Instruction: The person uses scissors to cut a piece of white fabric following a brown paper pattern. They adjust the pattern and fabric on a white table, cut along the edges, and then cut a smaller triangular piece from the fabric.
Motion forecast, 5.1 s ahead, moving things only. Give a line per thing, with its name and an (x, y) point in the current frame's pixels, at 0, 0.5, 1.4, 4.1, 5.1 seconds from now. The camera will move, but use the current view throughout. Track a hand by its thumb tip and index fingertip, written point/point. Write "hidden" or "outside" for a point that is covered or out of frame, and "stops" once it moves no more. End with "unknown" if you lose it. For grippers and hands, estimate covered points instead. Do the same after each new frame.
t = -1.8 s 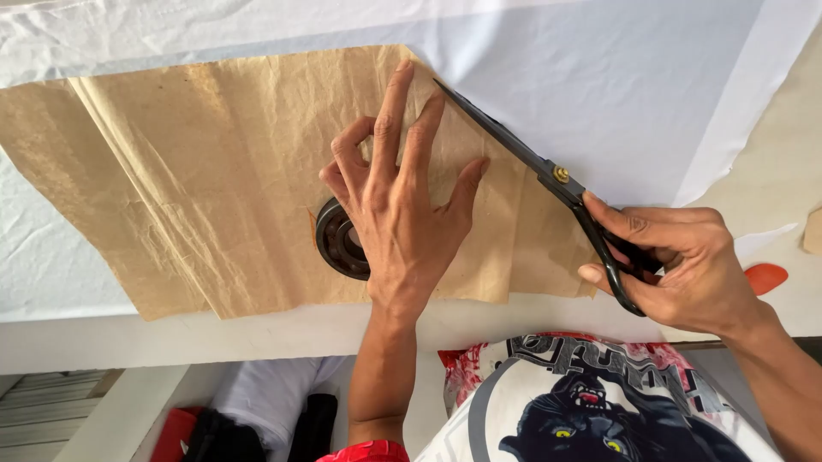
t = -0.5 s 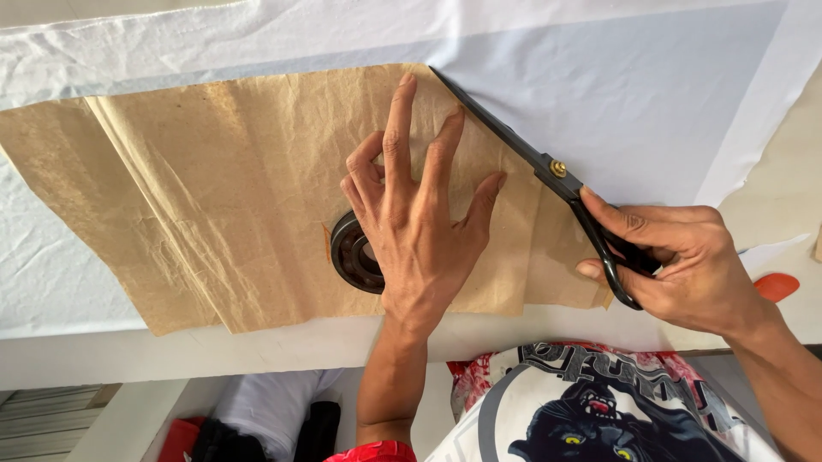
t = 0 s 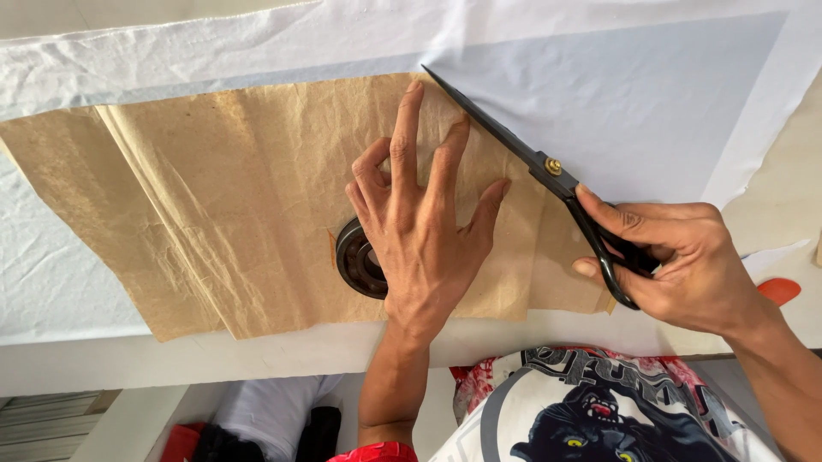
black tailor's scissors: (552, 171) (535, 162) (477, 151) outside hidden
left hand: (508, 167)/(466, 128) (504, 167)/(467, 124) (507, 168)/(469, 120) outside (103, 336)/(72, 339)
right hand: (575, 270)/(575, 188) (565, 262)/(565, 178) (538, 228)/(533, 142) (798, 226)/outside (451, 281)/(458, 263)

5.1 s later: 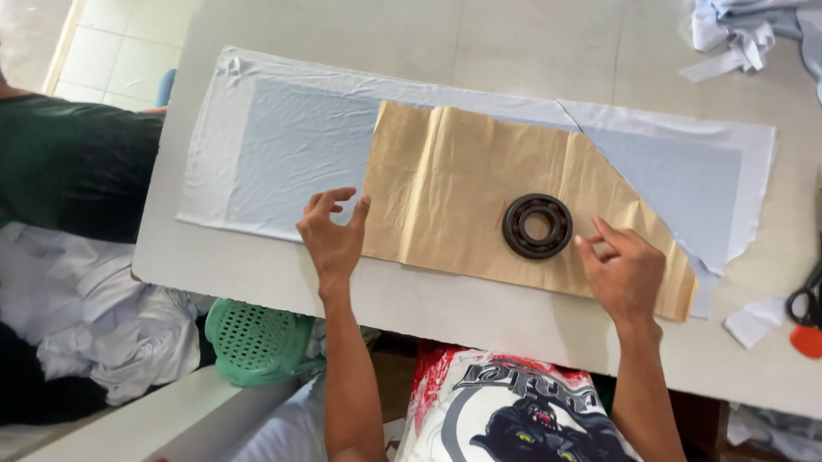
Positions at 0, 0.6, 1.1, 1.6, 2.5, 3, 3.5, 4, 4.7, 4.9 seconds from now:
black tailor's scissors: (809, 293) (809, 293) (809, 293) (809, 293) (809, 293) (809, 293) (809, 293) outside outside outside
triangular pale blue and white fabric piece: (694, 180) (694, 180) (694, 180) (694, 180) (694, 180) (694, 180) (694, 180) (694, 180) (665, 180) (668, 180)
left hand: (367, 200)/(355, 192) (458, 189)/(435, 180) (439, 178)/(411, 172) (451, 188)/(427, 195) (334, 185)/(321, 186) (400, 166)/(388, 162) (515, 192)/(505, 179) (644, 101)/(643, 87) (571, 119)/(564, 103) (575, 121)/(569, 112)
right hand: (580, 240)/(593, 217) (544, 221)/(575, 189) (560, 220)/(596, 197) (553, 221)/(584, 195) (649, 238)/(666, 228) (774, 328)/(794, 317) (773, 323)/(792, 314) (786, 310)/(807, 299) (802, 305)/outside (807, 303)/outside

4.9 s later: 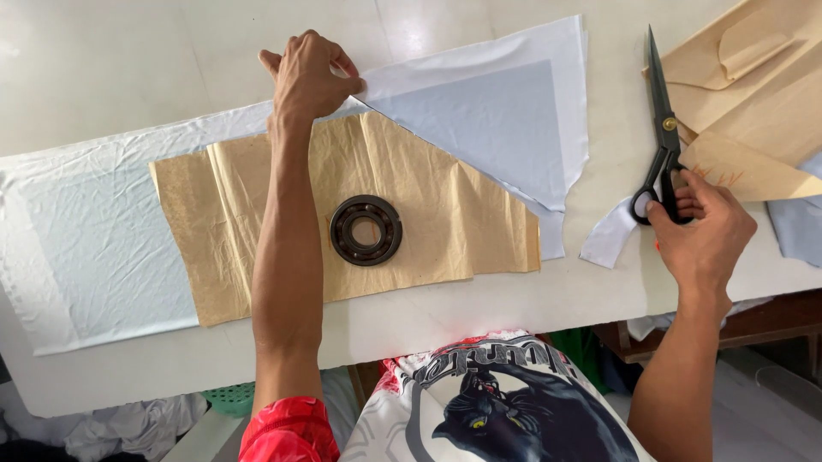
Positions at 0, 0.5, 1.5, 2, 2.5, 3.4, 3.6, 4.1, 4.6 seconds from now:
black tailor's scissors: (667, 130) (728, 139) (198, 138) (186, 90) (136, 73) (170, 83) (184, 89) (179, 103) (182, 113)
triangular pale blue and white fabric piece: (498, 109) (502, 116) (512, 119) stops
left hand: (362, 93)/(350, 86) (392, 82)/(388, 76) (286, 193)/(273, 185) (295, 187)/(263, 173) (294, 183)/(264, 170) (287, 180)/(263, 169) (286, 180)/(263, 169) (282, 181)/(259, 171) (278, 181)/(256, 172)
right hand: (655, 202)/(679, 174) (674, 206)/(708, 144) (637, 138)/(611, 77) (548, 100)/(506, 74) (546, 86)/(502, 68) (524, 93)/(475, 69) (517, 96)/(468, 69) (504, 98)/(454, 73) (493, 96)/(445, 72)

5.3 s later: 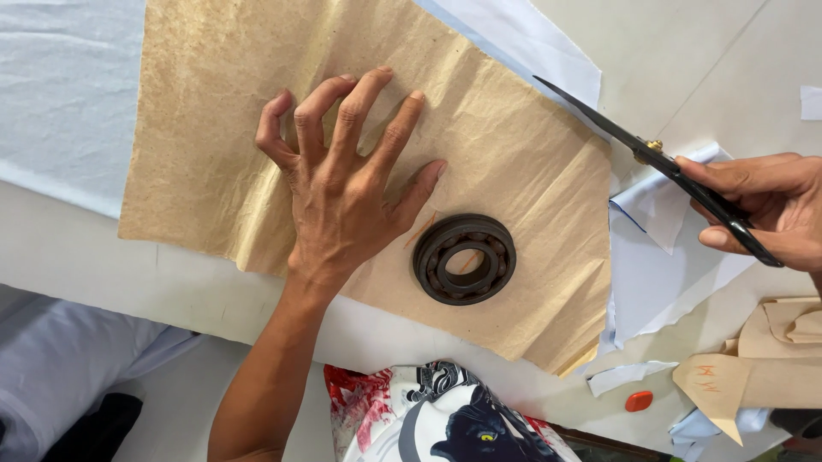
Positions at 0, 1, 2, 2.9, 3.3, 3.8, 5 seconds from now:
black tailor's scissors: (651, 154) (636, 135) (602, 112) (596, 99) (591, 94) (576, 79) (526, 43)
left hand: (445, 149)/(420, 101) (436, 143)/(412, 98) (421, 139)/(405, 96) (413, 141)/(399, 95) (413, 139)/(397, 95) (408, 138)/(395, 93) (406, 142)/(385, 92)
right hand: (698, 240)/(681, 158) (683, 221)/(668, 138) (648, 202)/(635, 117) (647, 196)/(632, 109) (642, 193)/(627, 103) (624, 178)/(615, 84) (575, 151)/(564, 55)

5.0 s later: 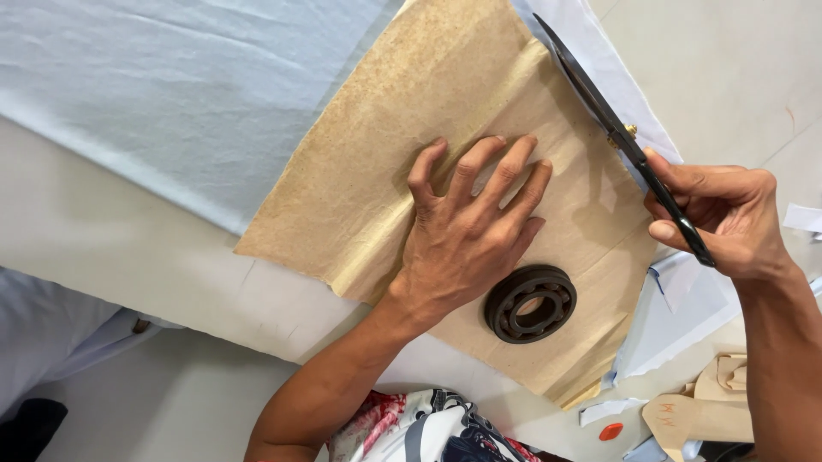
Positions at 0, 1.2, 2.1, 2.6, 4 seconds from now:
black tailor's scissors: (623, 137) (601, 92) (592, 75) (586, 70) outside
left hand: (531, 206)/(541, 167) (517, 192)/(531, 169) (499, 180)/(520, 170) (496, 180)/(516, 171) (490, 184)/(506, 181)
right hand: (651, 233)/(654, 155) (629, 192)/(631, 111) (649, 187)/(626, 94) (624, 181)/(620, 89) (584, 111)/(572, 16)

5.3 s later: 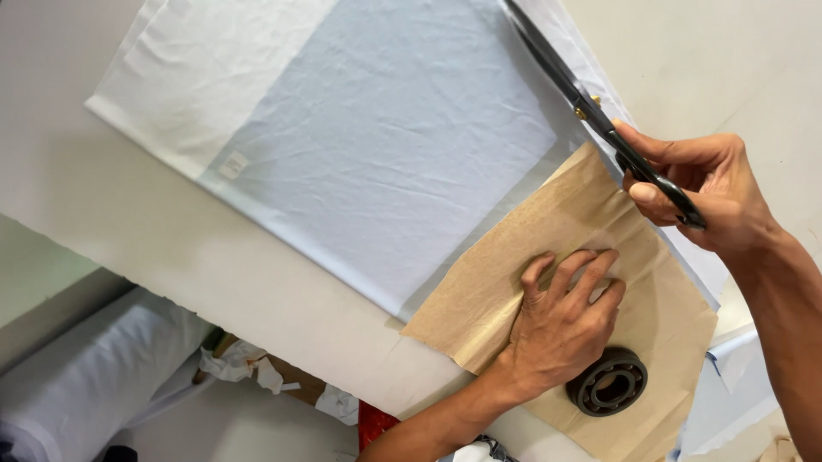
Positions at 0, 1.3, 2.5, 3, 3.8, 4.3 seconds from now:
black tailor's scissors: (588, 108) (548, 51) outside outside outside (802, 80)
long white fabric strip: (687, 250) (687, 250) (687, 250) (687, 250) (687, 250) (713, 206)
left hand: (604, 292)/(613, 292) (608, 296)/(613, 297) (610, 302)/(615, 295) (611, 303)/(618, 292) (615, 308)/(619, 293) (622, 315)/(629, 289)
right hand: (638, 196)/(617, 129) (595, 140)/(573, 78) (551, 78)/(529, 7) (521, 48)/outside (512, 39)/outside (758, 160)/(805, 105)

